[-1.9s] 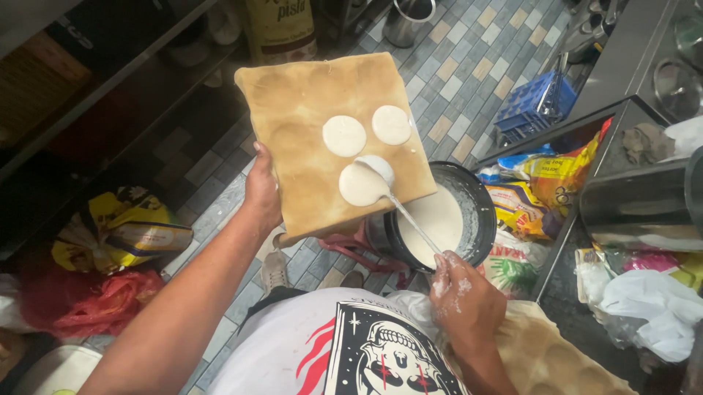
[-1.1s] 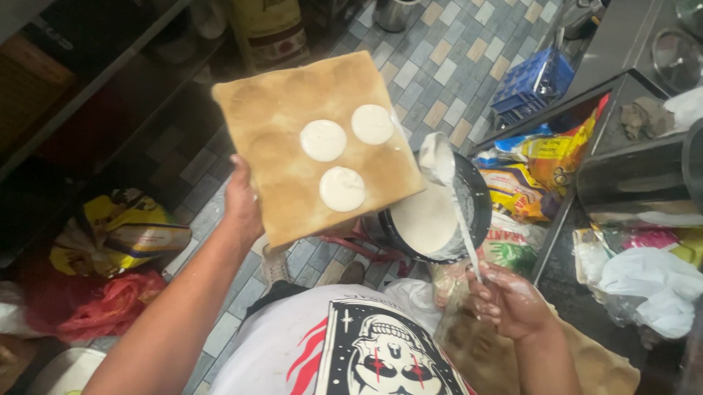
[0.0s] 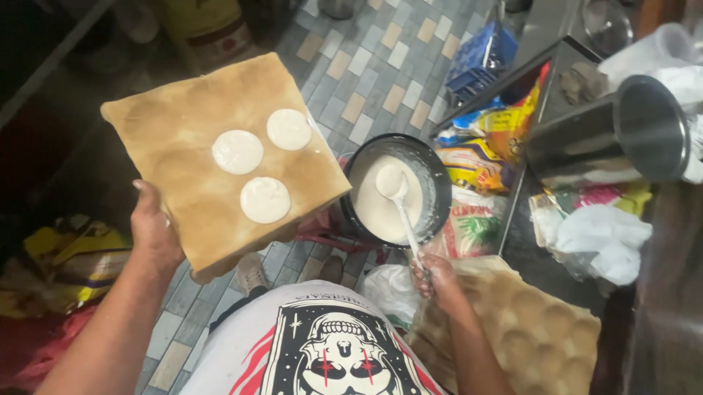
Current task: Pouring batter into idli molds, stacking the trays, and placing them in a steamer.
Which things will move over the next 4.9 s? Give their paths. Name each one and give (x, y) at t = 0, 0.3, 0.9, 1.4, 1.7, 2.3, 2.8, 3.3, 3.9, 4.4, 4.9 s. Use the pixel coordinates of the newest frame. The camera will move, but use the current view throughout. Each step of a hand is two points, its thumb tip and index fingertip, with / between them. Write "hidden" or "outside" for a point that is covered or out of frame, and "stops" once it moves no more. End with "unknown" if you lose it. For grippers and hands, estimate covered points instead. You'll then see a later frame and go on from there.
cloth-lined square idli tray: (226, 160) (250, 152) (256, 145) (256, 146) (249, 149) (220, 163) (219, 161) (260, 141) (277, 123) (275, 126) (273, 127)
long-handled metal ladle: (406, 222) (428, 221) (385, 202) (396, 194) (416, 196) (376, 206) (402, 229) (441, 213) (320, 219) (319, 217) (349, 206)
left hand: (141, 176)/(189, 164) (158, 168)/(204, 158) (165, 160)/(216, 145) (162, 161)/(217, 145) (156, 166)/(213, 151) (129, 189)/(181, 168) (130, 185)/(181, 164) (173, 166)/(224, 150) (196, 142)/(240, 127) (191, 146)/(235, 131) (187, 149)/(232, 131)
right hand: (422, 256)/(419, 266) (442, 264)/(435, 267) (419, 248)/(425, 238) (427, 243)/(430, 233) (441, 246)/(427, 250) (392, 222)/(393, 222) (418, 259)/(415, 269) (458, 260)/(450, 267) (367, 251)/(374, 243) (368, 255)/(370, 242) (388, 242)/(383, 245)

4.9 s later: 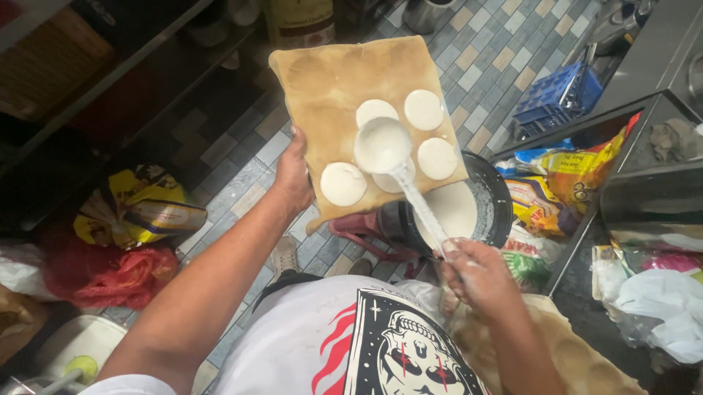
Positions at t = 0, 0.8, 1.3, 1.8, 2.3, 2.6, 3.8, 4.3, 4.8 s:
cloth-lined square idli tray: (369, 124) (299, 159) (300, 162) (326, 161) (387, 164) (397, 166) (385, 177) (331, 190) (328, 184)
long-handled metal ladle: (421, 207) (438, 220) (439, 242) (451, 256) (457, 219) (400, 203) (419, 200) (494, 246) (428, 230)
left hand: (296, 125)/(332, 121) (229, 159)/(260, 155) (229, 160)/(259, 156) (259, 149)/(285, 149) (316, 148)/(346, 152) (326, 151)/(353, 156) (312, 160)/(343, 163) (260, 176)/(292, 179) (257, 173)/(287, 173)
right hand: (452, 248)/(444, 250) (450, 244)/(450, 244) (452, 264)/(450, 271) (454, 286)/(448, 291) (475, 266)/(464, 275) (426, 237)/(427, 240) (447, 240)/(441, 252) (502, 281)/(497, 292) (442, 244)/(444, 249)

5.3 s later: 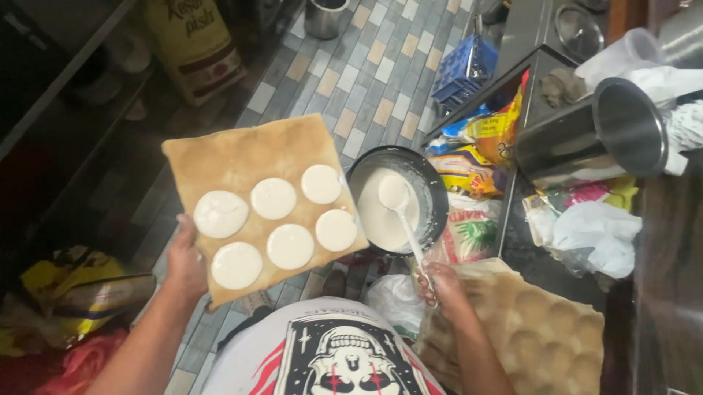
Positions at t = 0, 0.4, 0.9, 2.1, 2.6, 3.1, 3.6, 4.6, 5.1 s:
cloth-lined square idli tray: (267, 205) (288, 212) (294, 205) (287, 203) (262, 214) (249, 214) (252, 206) (271, 211) (268, 213)
long-handled metal ladle: (410, 233) (420, 215) (334, 180) (348, 169) (422, 213) (372, 225) (392, 231) (349, 171) (353, 166)
left hand: (182, 213)/(224, 204) (202, 213)/(244, 207) (209, 213)/(247, 205) (200, 213)/(241, 201) (175, 225)/(215, 212) (163, 228)/(202, 215) (166, 219)/(204, 208) (184, 224)/(224, 211) (180, 228)/(220, 214)
right hand: (425, 266)/(422, 274) (436, 256)/(430, 265) (364, 214)/(372, 211) (375, 197)/(374, 202) (435, 239)/(432, 246) (386, 234)/(391, 235) (406, 261)/(403, 268) (378, 200)/(385, 200) (381, 198)/(386, 196)

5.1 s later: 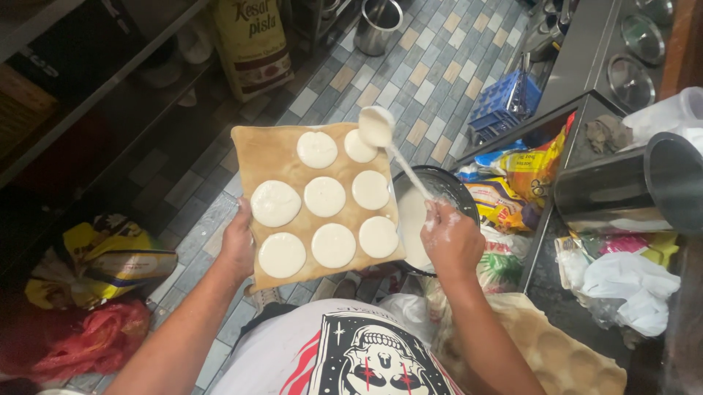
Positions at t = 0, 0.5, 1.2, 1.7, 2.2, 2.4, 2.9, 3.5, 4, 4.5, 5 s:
cloth-lined square idli tray: (320, 201) (315, 201) (296, 200) (309, 196) (343, 201) (351, 201) (348, 200) (341, 199) (343, 199) (342, 198) (335, 201)
long-handled metal ladle: (409, 171) (450, 189) (398, 235) (431, 243) (445, 206) (388, 185) (341, 176) (341, 170) (339, 170) (343, 171) (394, 167)
left hand: (242, 197)/(276, 193) (237, 199)/(273, 195) (222, 197)/(252, 191) (237, 188)/(267, 185) (272, 193)/(302, 194) (279, 192)/(307, 193) (276, 192)/(306, 191) (268, 191)/(300, 190) (270, 190)/(301, 190) (270, 187)/(301, 187) (261, 192)/(293, 190)
right hand: (430, 205)/(434, 206) (462, 227)/(452, 236) (410, 244)/(414, 250) (441, 274)/(436, 283) (466, 247)/(458, 258) (412, 219)/(408, 229) (376, 211)/(378, 202) (380, 211)/(376, 197) (380, 213)/(375, 196) (382, 211)/(379, 196) (423, 212)/(409, 218)

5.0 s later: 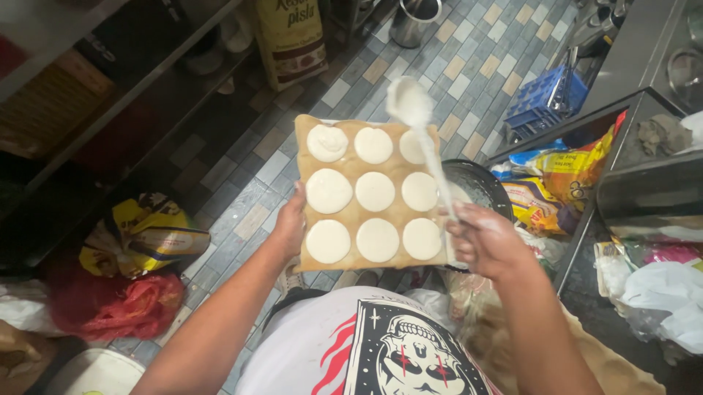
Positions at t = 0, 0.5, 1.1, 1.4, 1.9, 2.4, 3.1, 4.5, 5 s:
cloth-lined square idli tray: (370, 194) (358, 188) (388, 176) (374, 177) (355, 191) (352, 179) (361, 175) (372, 181) (371, 179)
long-handled metal ladle: (433, 162) (472, 255) (462, 237) (447, 233) (447, 236) (470, 241) (484, 251) (440, 212) (442, 214)
left hand: (299, 181)/(328, 181) (287, 171)/(317, 173) (325, 141)/(350, 152) (315, 146)/(336, 154) (282, 185)/(308, 185) (287, 167)/(310, 164) (300, 157)/(325, 160) (298, 166)/(327, 167) (297, 167)/(326, 165)
right hand: (461, 209)/(445, 214) (484, 278)/(482, 286) (473, 241)/(473, 238) (469, 240)/(469, 239) (461, 241)/(462, 241) (484, 271)/(485, 269) (490, 288)/(486, 290) (465, 254)/(469, 245) (462, 254)/(460, 250)

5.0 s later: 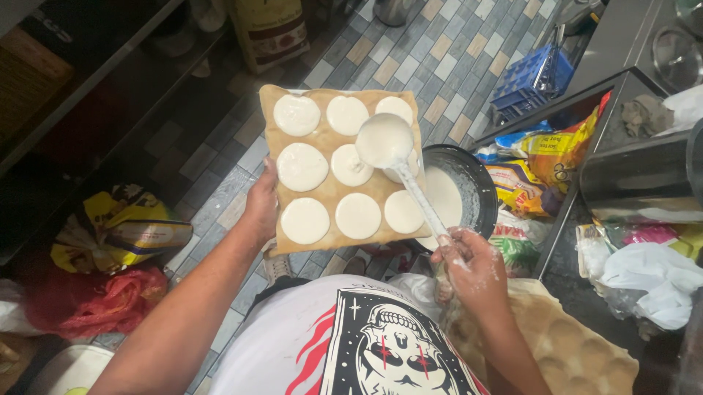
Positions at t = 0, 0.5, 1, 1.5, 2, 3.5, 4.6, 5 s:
cloth-lined square idli tray: (348, 168) (339, 162) (338, 163) (325, 155) (338, 168) (410, 227) (493, 324) (494, 330)
long-handled metal ladle: (422, 201) (423, 227) (422, 235) (474, 240) (438, 240) hidden hidden hidden
left hand: (267, 158)/(301, 155) (263, 156)/(297, 153) (261, 151)/(296, 149) (250, 142)/(284, 142) (257, 151)/(291, 153) (382, 153)/(393, 178) (543, 272)/(517, 268) (542, 283)/(522, 274)
right hand: (443, 242)/(441, 238) (456, 273)/(457, 260) (453, 276)/(441, 273) (484, 269)/(479, 271) (457, 236)/(455, 233) (418, 330)/(420, 321) (428, 371)/(432, 369) (426, 377)/(430, 375)

